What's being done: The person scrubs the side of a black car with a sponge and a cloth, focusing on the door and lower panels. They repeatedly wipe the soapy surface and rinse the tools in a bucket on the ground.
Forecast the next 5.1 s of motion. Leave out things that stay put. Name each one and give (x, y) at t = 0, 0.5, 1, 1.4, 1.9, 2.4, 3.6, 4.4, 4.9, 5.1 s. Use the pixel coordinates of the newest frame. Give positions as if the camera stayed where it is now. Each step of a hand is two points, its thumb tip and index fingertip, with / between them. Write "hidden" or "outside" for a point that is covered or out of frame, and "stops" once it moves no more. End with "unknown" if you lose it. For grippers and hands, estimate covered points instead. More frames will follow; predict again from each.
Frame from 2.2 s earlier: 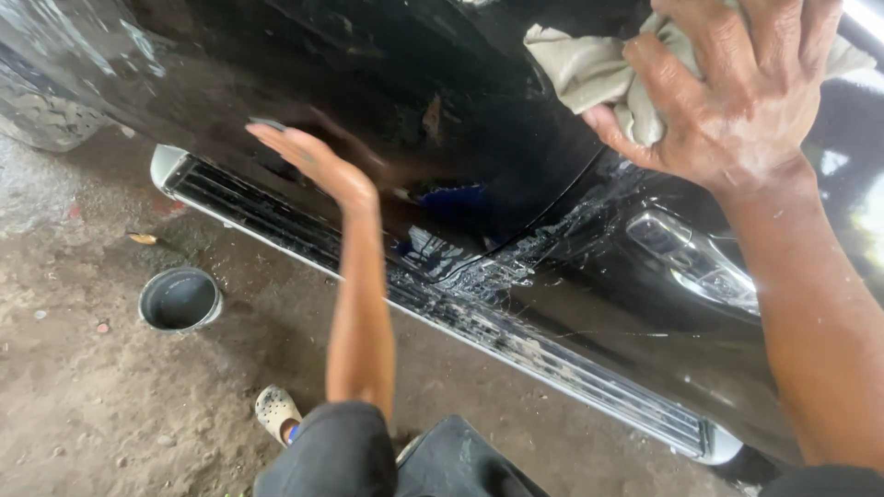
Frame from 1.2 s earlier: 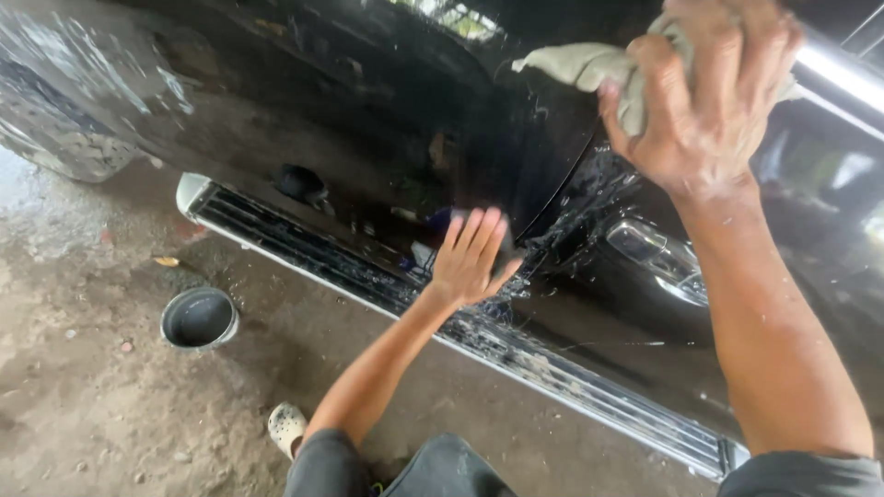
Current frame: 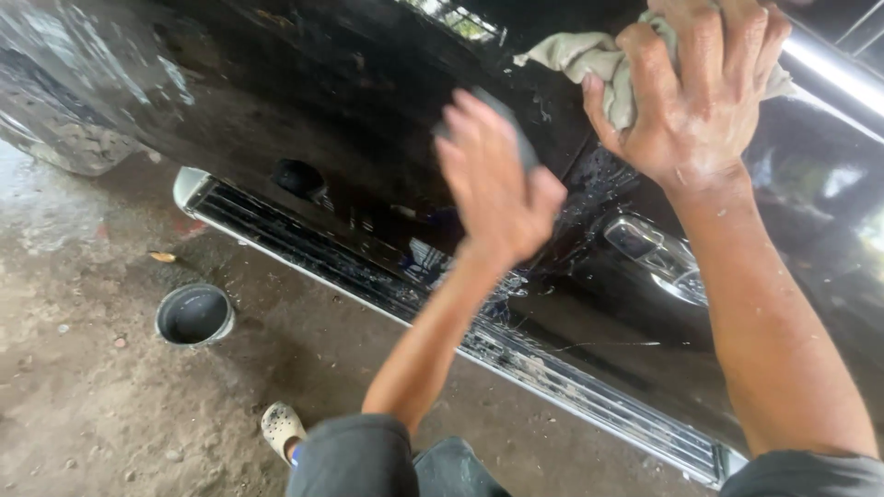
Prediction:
flat dark grey sponge: (506, 134) (475, 205) (406, 175) (318, 116) (219, 53) outside outside (283, 80) (235, 50) outside
crumpled pale cloth: (622, 69) (599, 50) (653, 80) outside outside outside outside outside outside outside
left hand: (544, 170)/(477, 113) (505, 223)/(454, 187) (438, 182)/(377, 160) (331, 107)/(266, 92) (246, 46)/(185, 37) outside outside (323, 97)/(255, 65) (249, 48)/(180, 26) outside
right hand: (626, 83)/(644, 57) (619, 82)/(622, 43) (620, 100)/(659, 72) outside outside outside outside outside outside outside

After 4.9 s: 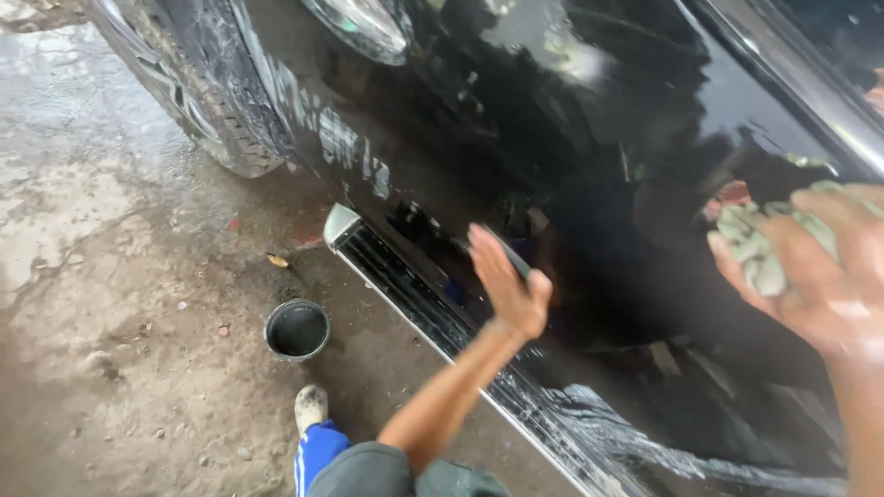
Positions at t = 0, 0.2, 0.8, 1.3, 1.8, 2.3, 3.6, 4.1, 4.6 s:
flat dark grey sponge: (508, 254) (310, 99) (350, 144) (356, 152) (291, 115) (236, 4) (356, 153) (329, 244) (275, 234)
crumpled pale cloth: (767, 242) (771, 261) outside outside (495, 38) (519, 52) (515, 117) (315, 267) (281, 244)
left hand: (520, 255)/(466, 224) (338, 106)/(303, 93) (357, 137)/(315, 119) (372, 144)/(323, 121) (315, 122)/(274, 104) (269, 40)/(235, 9) (364, 181)/(370, 153) (323, 237)/(343, 238) (251, 257)/(304, 240)
right hand: (749, 233)/(773, 227) (762, 230)/(756, 227) outside outside (475, 22)/(487, 13) (501, 35)/(511, 32) (510, 96)/(519, 110) (323, 266)/(338, 269) (281, 247)/(305, 242)

